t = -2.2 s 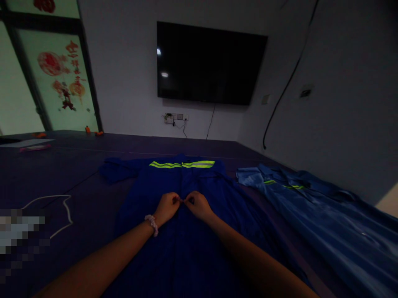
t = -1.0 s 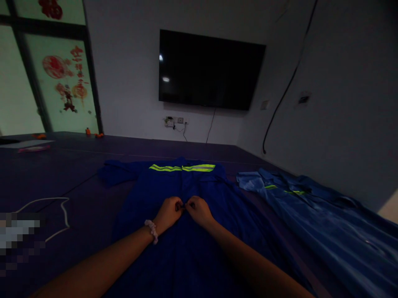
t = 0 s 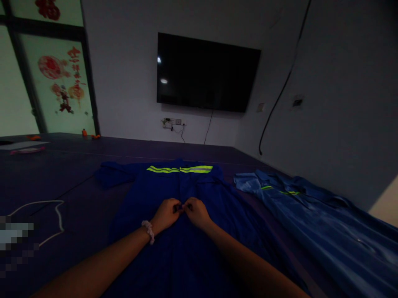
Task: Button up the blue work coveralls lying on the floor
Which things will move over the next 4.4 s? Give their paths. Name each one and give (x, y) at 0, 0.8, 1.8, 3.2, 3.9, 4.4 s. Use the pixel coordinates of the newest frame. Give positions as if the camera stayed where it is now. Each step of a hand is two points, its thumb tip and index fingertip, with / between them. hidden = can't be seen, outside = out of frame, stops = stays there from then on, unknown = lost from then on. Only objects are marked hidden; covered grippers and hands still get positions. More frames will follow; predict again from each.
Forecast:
left hand: (182, 211)/(180, 215) (182, 211)/(183, 212) (179, 211)/(184, 212) (182, 211)/(184, 216) (182, 212)/(186, 215) (183, 210)/(185, 203)

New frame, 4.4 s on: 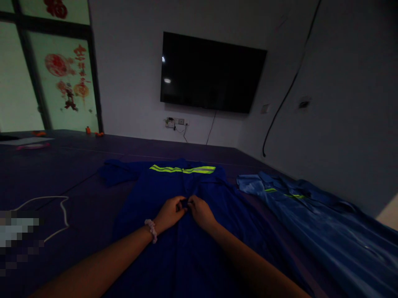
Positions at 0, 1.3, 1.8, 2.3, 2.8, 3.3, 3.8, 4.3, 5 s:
left hand: (186, 210)/(188, 203) (190, 242)/(177, 246) (185, 241)/(179, 243) (188, 242)/(180, 245) (183, 244)/(181, 244) (181, 245)/(179, 247) (180, 241)/(177, 244) (181, 243)/(177, 245) (185, 262)/(179, 248)
right hand: (190, 204)/(186, 206) (189, 203)/(186, 199) (182, 236)/(191, 247) (182, 251)/(185, 247) (183, 247)/(186, 249) (184, 248)/(185, 249) (184, 247)/(186, 249) (188, 248)/(187, 250) (189, 248)/(184, 251)

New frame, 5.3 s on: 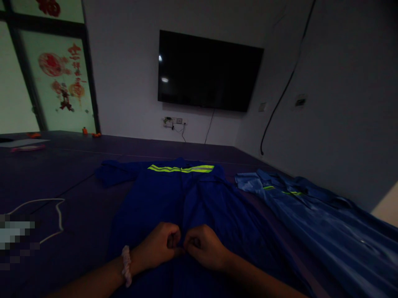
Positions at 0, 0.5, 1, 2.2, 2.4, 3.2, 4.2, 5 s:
left hand: (184, 255)/(178, 249) (184, 250)/(180, 249) (180, 250)/(178, 251) (181, 252)/(179, 251) (181, 251)/(179, 249) (182, 250)/(178, 249) (184, 249)/(178, 249) (192, 275)/(175, 264)
right hand: (189, 249)/(184, 252) (189, 253)/(180, 239) (183, 259)/(181, 246) (185, 249)/(181, 245) (185, 248)/(183, 244) (187, 248)/(186, 245) (188, 250)/(186, 246) (192, 227)/(194, 231)

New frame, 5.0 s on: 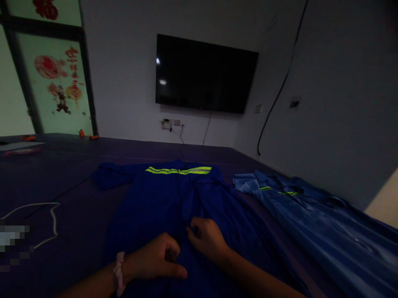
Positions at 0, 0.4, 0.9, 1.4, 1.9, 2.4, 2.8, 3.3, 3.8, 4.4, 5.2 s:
left hand: (189, 278)/(172, 267) (187, 266)/(181, 247) (187, 262)/(179, 255) (188, 256)/(179, 250) (183, 260)/(178, 246) (182, 258)/(179, 246) (182, 261)/(178, 248) (181, 266)/(170, 263) (179, 263)/(170, 263) (182, 285)/(172, 264) (182, 280)/(171, 265)
right hand: (189, 229)/(191, 233) (194, 219)/(195, 224) (192, 221)/(192, 217) (184, 271)/(193, 272) (179, 261)/(185, 261) (178, 265)/(182, 264) (179, 265)/(183, 268) (181, 267)/(182, 268) (183, 270)/(184, 271) (184, 269)/(184, 276) (187, 267)/(184, 275)

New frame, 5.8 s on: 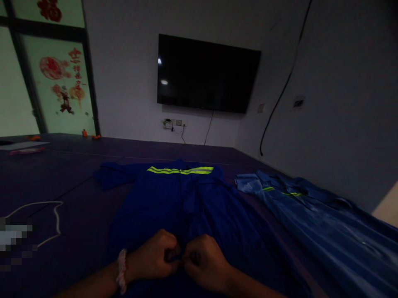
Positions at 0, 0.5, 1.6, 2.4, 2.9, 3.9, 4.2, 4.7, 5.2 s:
left hand: (180, 267)/(171, 265) (183, 272)/(173, 266) (180, 272)/(174, 267) (178, 259)/(179, 262) (170, 284)/(170, 285) (186, 243)/(178, 247) (186, 244)/(178, 247) (186, 246)/(178, 249) (186, 241)/(177, 250)
right hand: (189, 264)/(186, 269) (180, 251)/(180, 249) (178, 262)/(188, 273) (176, 288)/(199, 290) (198, 260)/(202, 290) (183, 252)/(190, 261) stops

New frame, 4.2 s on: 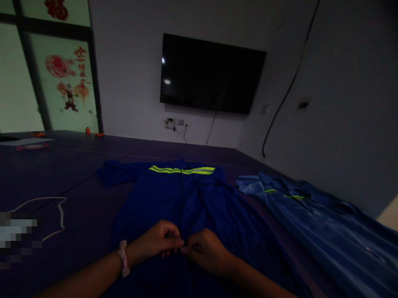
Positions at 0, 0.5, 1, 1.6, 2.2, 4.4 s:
left hand: (187, 243)/(179, 246) (187, 245)/(179, 247) (187, 241)/(178, 248) (187, 240)/(178, 249) (183, 226)/(179, 236) (184, 177)/(185, 176)
right hand: (183, 252)/(190, 261) (183, 253)/(188, 260) (182, 253)/(189, 261) (182, 252)/(190, 261) (186, 233)/(191, 249) unknown

